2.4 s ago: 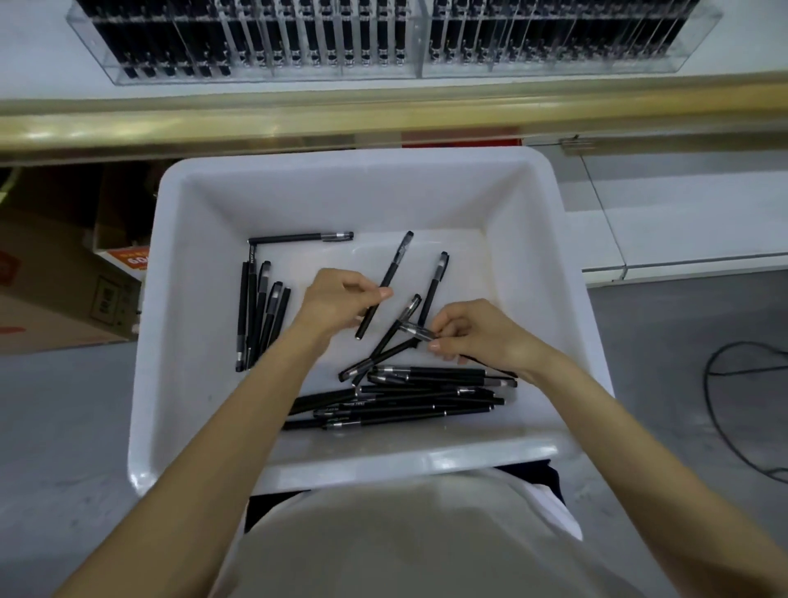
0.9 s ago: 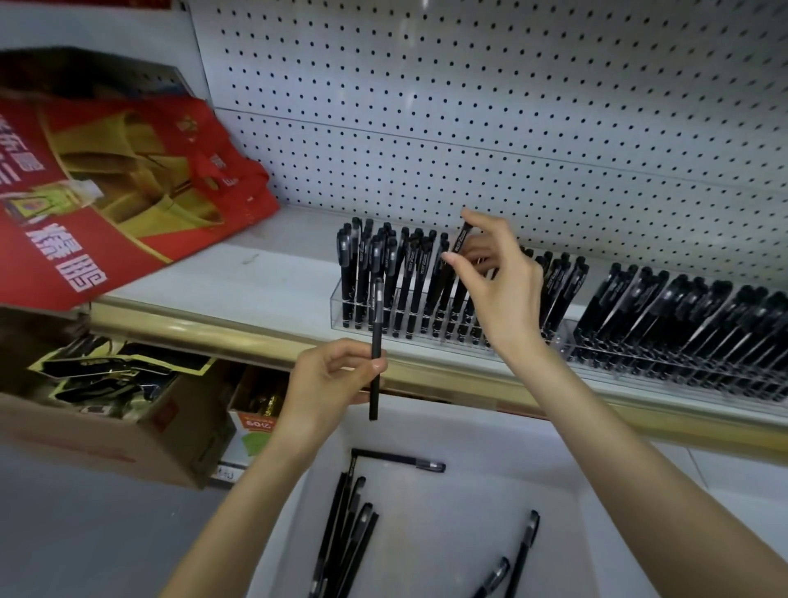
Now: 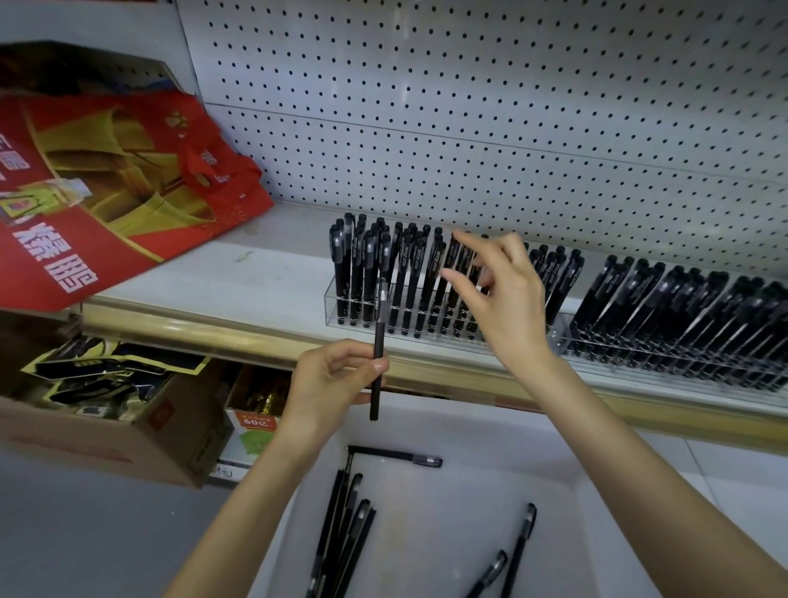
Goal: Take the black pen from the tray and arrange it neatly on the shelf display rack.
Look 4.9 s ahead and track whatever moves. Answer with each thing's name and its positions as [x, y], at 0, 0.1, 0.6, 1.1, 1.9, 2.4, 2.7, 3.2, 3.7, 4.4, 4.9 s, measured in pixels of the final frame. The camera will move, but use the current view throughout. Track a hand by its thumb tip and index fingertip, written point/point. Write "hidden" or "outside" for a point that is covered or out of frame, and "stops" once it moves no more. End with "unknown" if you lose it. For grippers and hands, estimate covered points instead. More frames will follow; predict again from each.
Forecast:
black pen: [379, 350] [391, 352] [428, 353] [488, 265] [441, 281] [441, 290] [441, 290] hidden hidden hidden hidden
black pen: outside outside outside outside outside outside outside outside outside outside [457, 586]
left hand: [385, 362]/[387, 355] [397, 364]/[399, 356] [436, 366]/[432, 364] [417, 355]/[408, 326] [417, 344]/[407, 307] [418, 342]/[408, 299] [418, 341]/[407, 301] [447, 523]/[436, 492] outside outside [418, 577]/[421, 572]
right hand: [446, 267]/[460, 230] [445, 278]/[449, 246] [435, 316]/[447, 281] [495, 240]/[538, 218] [434, 265]/[449, 242] [441, 274]/[454, 245] [442, 272]/[457, 232] [526, 506]/[534, 462] outside outside outside

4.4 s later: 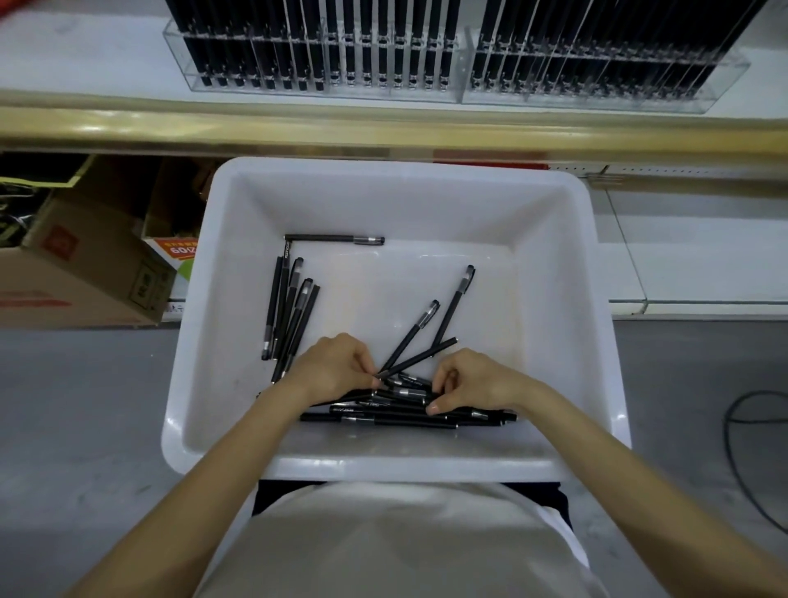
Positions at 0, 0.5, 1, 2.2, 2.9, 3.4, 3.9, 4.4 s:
black pen: [449, 399] [441, 378] [415, 252] outside outside hidden hidden hidden
black pen: [411, 361] [374, 317] [335, 222] [278, 137] [280, 132] [304, 111] [317, 118] [368, 1]
left hand: [383, 383]/[373, 375] [338, 313]/[341, 311] [303, 159]/[310, 163] [244, 31]/[255, 47] [248, 30]/[258, 42] outside/[283, 22] [316, 10]/[304, 39] [312, 71]/[293, 44]
right hand: [426, 412]/[435, 393] [415, 383]/[427, 379] [401, 240]/[393, 167] outside outside [286, 95]/[300, 87] [302, 109]/[310, 98] outside

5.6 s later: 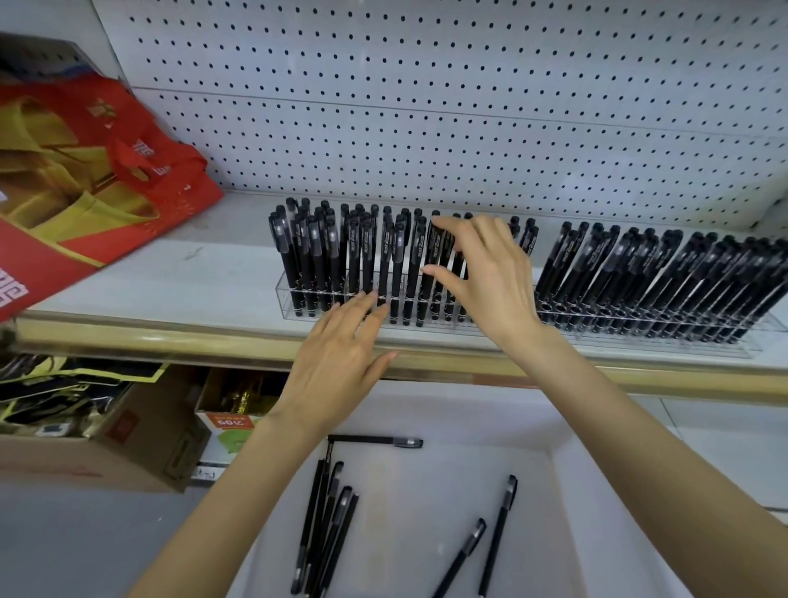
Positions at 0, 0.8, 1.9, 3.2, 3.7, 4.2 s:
black pen: hidden outside outside [520, 524] [522, 427] [495, 320]
black pen: hidden outside outside [386, 459] [396, 418] [373, 356]
left hand: [392, 353]/[378, 308] outside/[402, 581] outside [364, 447]/[370, 440] [377, 427]/[381, 425] [369, 385]/[372, 375]
right hand: [426, 264]/[441, 220] outside/[520, 568] outside [543, 529]/[521, 512] [540, 409]/[532, 401] [498, 295]/[529, 256]

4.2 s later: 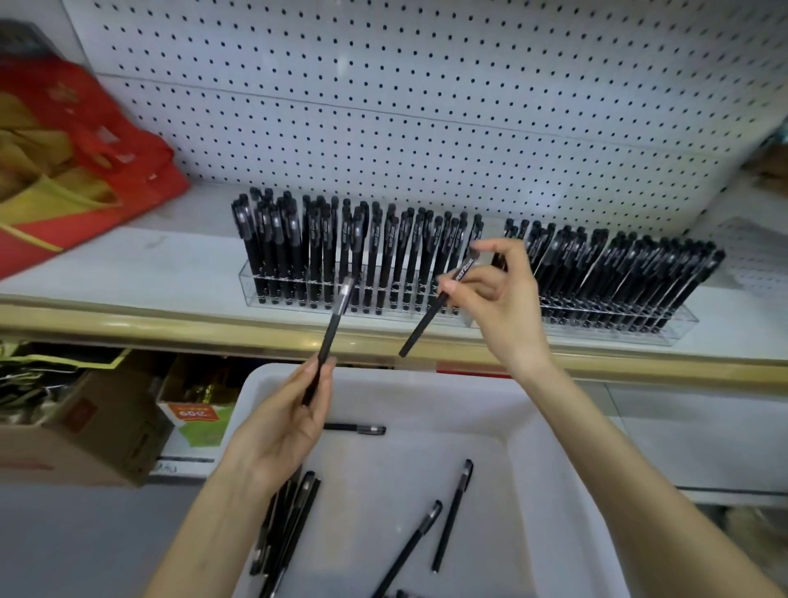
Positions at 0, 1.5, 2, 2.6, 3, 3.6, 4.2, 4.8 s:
black pen: [440, 302] [396, 262] hidden hidden hidden hidden hidden hidden
black pen: [329, 337] [332, 311] [387, 313] [415, 297] [446, 245] [416, 258] [413, 265] hidden
left hand: [323, 362]/[329, 356] [331, 336]/[346, 318] [381, 342]/[398, 325] [407, 336]/[420, 320] [387, 320]/[366, 294] [385, 319]/[363, 291] [383, 328]/[363, 296] [376, 517]/[360, 474]
right hand: [443, 280]/[470, 245] [401, 251]/[417, 215] [399, 274]/[401, 241] [413, 275]/[429, 227] [448, 230]/[468, 193] [416, 251]/[426, 214] [417, 260]/[427, 214] [465, 490]/[467, 459]

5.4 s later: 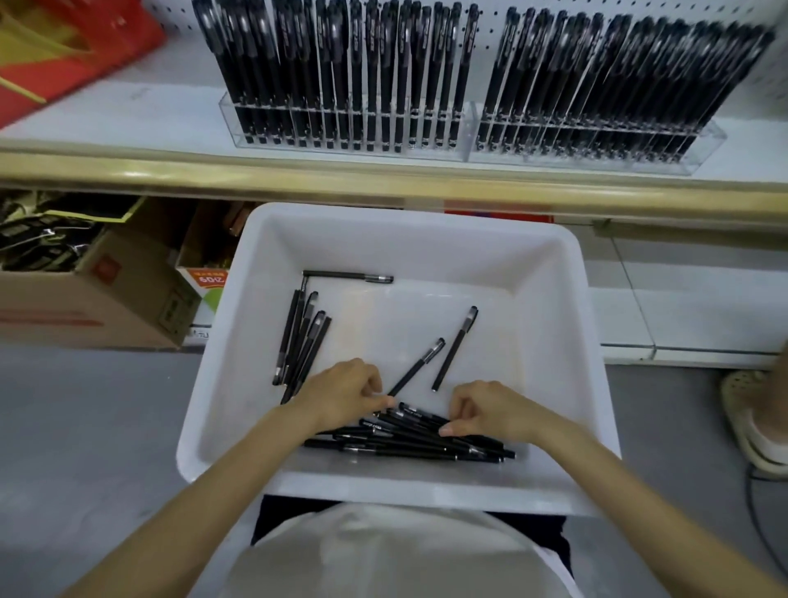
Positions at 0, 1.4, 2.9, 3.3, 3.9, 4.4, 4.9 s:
black pen: [452, 427] [455, 301] [436, 31] [428, 29] [418, 63] [417, 74] hidden
black pen: [410, 374] [393, 262] [371, 99] [371, 104] [372, 96] [369, 96] [391, 100]
left hand: [399, 401]/[379, 396] [381, 274]/[381, 279] [371, 122]/[370, 110] [371, 121]/[373, 114] [372, 117]/[372, 108] [371, 115]/[372, 105] [389, 122]/[389, 113]
right hand: [436, 434]/[453, 422] [445, 308]/[447, 256] [435, 3]/outside [424, 5]/outside [409, 55]/outside [411, 69]/[425, 16] [415, 32]/outside

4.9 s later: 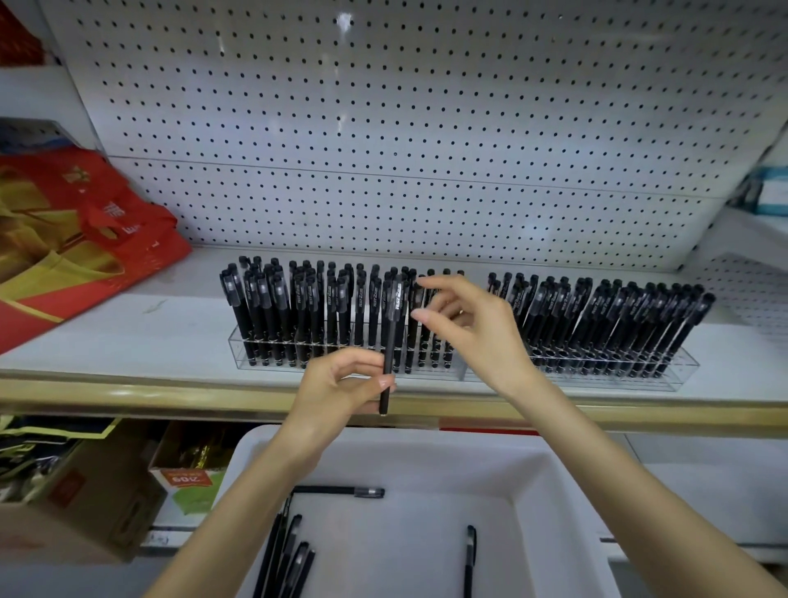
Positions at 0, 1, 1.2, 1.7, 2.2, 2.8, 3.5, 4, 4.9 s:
black pen: [390, 344] [451, 306] [439, 317] [429, 327] hidden hidden hidden hidden hidden
black pen: [469, 575] [469, 575] [469, 575] [469, 575] [469, 575] [469, 575] [484, 573] [483, 562] [478, 557]
left hand: [390, 377]/[390, 365] [395, 382]/[377, 360] [395, 385]/[375, 360] [395, 387]/[376, 361] [398, 467]/[379, 434] outside outside outside outside
right hand: [413, 312]/[417, 281] [450, 293]/[475, 257] [437, 298]/[456, 265] [425, 317]/[440, 280] [454, 412]/[458, 372] [462, 595]/[477, 545] [483, 594]/[477, 548] [489, 589]/[482, 571] [477, 587]/[465, 548]

